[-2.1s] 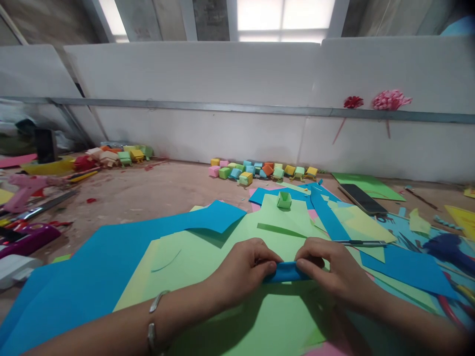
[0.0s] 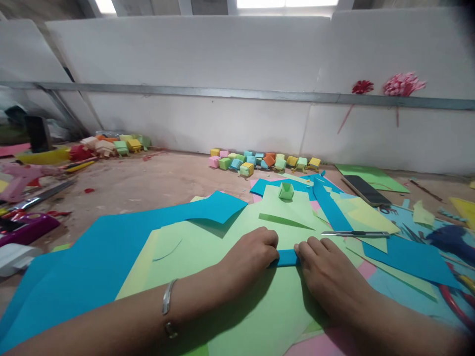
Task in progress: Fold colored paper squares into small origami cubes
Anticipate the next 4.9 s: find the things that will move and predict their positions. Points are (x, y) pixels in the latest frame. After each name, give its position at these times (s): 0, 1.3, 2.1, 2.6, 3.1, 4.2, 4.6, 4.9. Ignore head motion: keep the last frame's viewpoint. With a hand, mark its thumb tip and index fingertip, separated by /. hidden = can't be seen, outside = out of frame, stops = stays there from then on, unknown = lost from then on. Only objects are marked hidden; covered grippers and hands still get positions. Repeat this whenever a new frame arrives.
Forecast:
left hand: (273, 255)/(274, 265) (266, 277)/(270, 275) (268, 271)/(263, 267) (265, 247)/(274, 254) (270, 270)/(266, 271) (264, 261)/(273, 263) (263, 259)/(269, 254) (262, 261)/(258, 260)
right hand: (306, 262)/(305, 271) (320, 285)/(324, 299) (321, 265)/(310, 266) (299, 242)/(298, 248) (297, 263)/(294, 267) (297, 246)/(281, 246) (300, 245)/(290, 255) (295, 260)/(297, 268)

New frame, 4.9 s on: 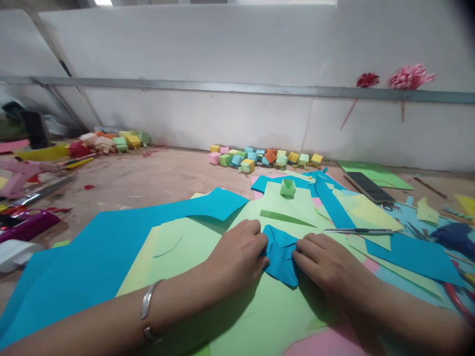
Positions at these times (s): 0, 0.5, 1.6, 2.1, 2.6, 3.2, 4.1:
small folded blue paper: (280, 257) (282, 257) (283, 255) (285, 247) (285, 251) (284, 249) (282, 262)
left hand: (263, 258)/(259, 257) (266, 258)/(268, 262) (272, 285)/(267, 267) (277, 266)/(272, 271) (270, 249)/(276, 249) (271, 243)/(272, 237) (262, 251)/(269, 260)
right hand: (297, 257)/(299, 265) (302, 260)/(294, 266) (293, 266)/(285, 261) (294, 266)/(294, 275) (296, 252)/(300, 263) (296, 252)/(304, 260) (298, 264)/(291, 265)

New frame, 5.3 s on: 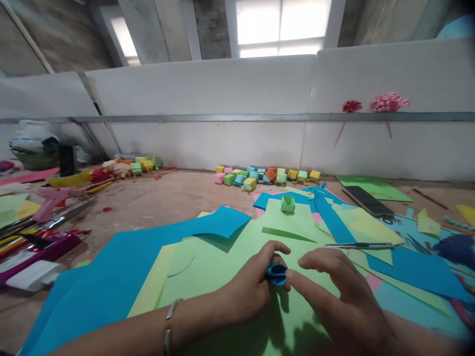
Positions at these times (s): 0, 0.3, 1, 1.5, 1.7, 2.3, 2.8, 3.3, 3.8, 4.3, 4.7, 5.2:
small folded blue paper: (277, 275) (283, 293) (294, 281) (298, 257) (297, 255) (301, 251) (297, 245) (291, 243) (292, 243) (295, 251) (296, 276) (293, 275)
left hand: (282, 282)/(288, 258) (274, 304)/(293, 274) (283, 314)/(304, 313) (281, 269)/(288, 282) (281, 264)/(284, 260) (282, 257)/(268, 251) (277, 244)/(265, 244) (275, 239)/(263, 245) (270, 234)/(265, 237) (280, 252)/(275, 264) (297, 282)/(291, 278) (289, 270)/(281, 281)
right hand: (316, 335)/(291, 278) (302, 303)/(290, 304) (310, 264)/(311, 277) (316, 247)/(321, 256) (320, 253)/(325, 262) (325, 257)/(326, 264) (319, 254)/(323, 261) (310, 241)/(313, 250) (311, 235)/(314, 245) (313, 239)/(319, 252) (304, 284)/(305, 290) (302, 275)/(307, 263)

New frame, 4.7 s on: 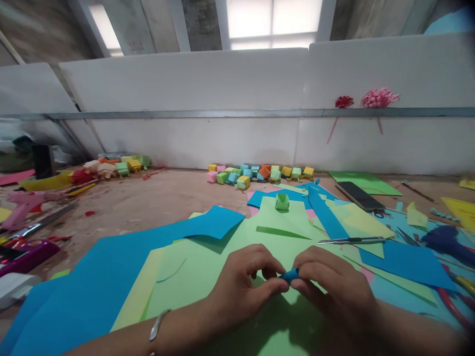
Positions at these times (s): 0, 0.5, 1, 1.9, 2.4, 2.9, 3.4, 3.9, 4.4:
small folded blue paper: (289, 276) (286, 276) (280, 289) (284, 308) (285, 322) (282, 275) (280, 276) (279, 246) (274, 254)
left hand: (290, 282)/(285, 278) (282, 271)/(274, 282) (284, 271)/(280, 279) (288, 279)/(278, 285) (290, 282)/(282, 286) (279, 281)/(279, 281) (270, 267)/(274, 266) (281, 250)/(275, 261) (291, 265)/(288, 283)
right hand: (297, 284)/(299, 290) (295, 275)/(300, 263) (289, 279)/(291, 276) (291, 276)/(298, 292) (286, 286)/(298, 300) (291, 270)/(291, 274) (293, 266)/(291, 272) (303, 250)/(302, 261) (288, 300)/(276, 290)

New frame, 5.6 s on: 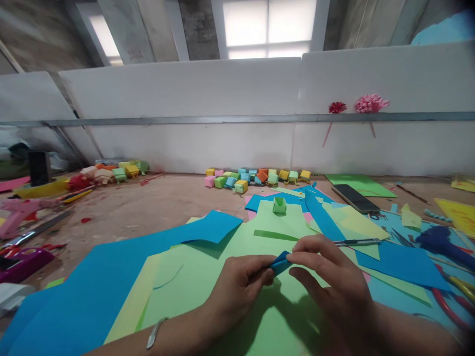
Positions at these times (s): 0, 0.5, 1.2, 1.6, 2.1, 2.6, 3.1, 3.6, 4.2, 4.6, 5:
small folded blue paper: (278, 265) (279, 266) (281, 269) (282, 272) (277, 281) stops
left hand: (275, 270)/(284, 269) (273, 271)/(284, 268) (274, 275)/(286, 278) (272, 279)/(283, 283) (269, 280)/(276, 280) (266, 287)/(272, 300) (259, 286)/(261, 303) (263, 298)/(261, 307) (269, 316)/(270, 296) (268, 304)/(276, 288) (255, 330)/(250, 337)
right hand: (298, 264)/(289, 263) (291, 263)/(289, 267) (293, 263)/(296, 268) (291, 262)/(300, 270) (290, 261)/(289, 268) (288, 263)/(289, 274) (283, 276)/(280, 282) (301, 271)/(301, 283) (301, 305)/(281, 281) (313, 301)/(293, 276) (310, 307)/(298, 285)

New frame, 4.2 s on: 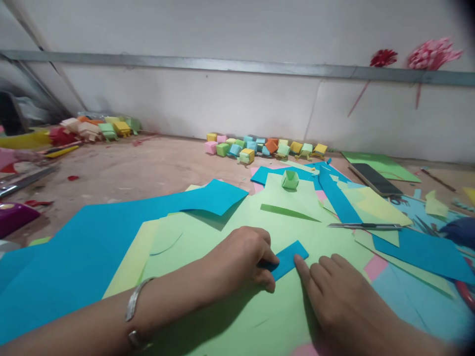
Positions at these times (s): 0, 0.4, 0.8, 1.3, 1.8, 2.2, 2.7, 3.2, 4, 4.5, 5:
small folded blue paper: (286, 261) (287, 262) (285, 260) (283, 261) (282, 262) (286, 260) (290, 256) (284, 245) (281, 243) (285, 251) (276, 254)
left hand: (275, 292)/(276, 272) (274, 280)/(284, 265) (259, 302)/(254, 310) (263, 299)/(260, 295) (258, 304)/(263, 289) (261, 303)/(260, 294) (267, 256)/(280, 253) (285, 257)/(288, 236) (278, 238)/(282, 241) (276, 244)/(279, 230) (259, 235)/(269, 231)
right hand: (311, 286)/(290, 259) (323, 281)/(302, 255) (319, 286)/(307, 264) (308, 268)/(292, 243) (305, 258)/(288, 241) (324, 251)/(316, 250) (311, 244)/(297, 249) (310, 233)/(295, 231) (318, 240)/(291, 226) (313, 255)/(291, 249) (301, 266)/(292, 271)

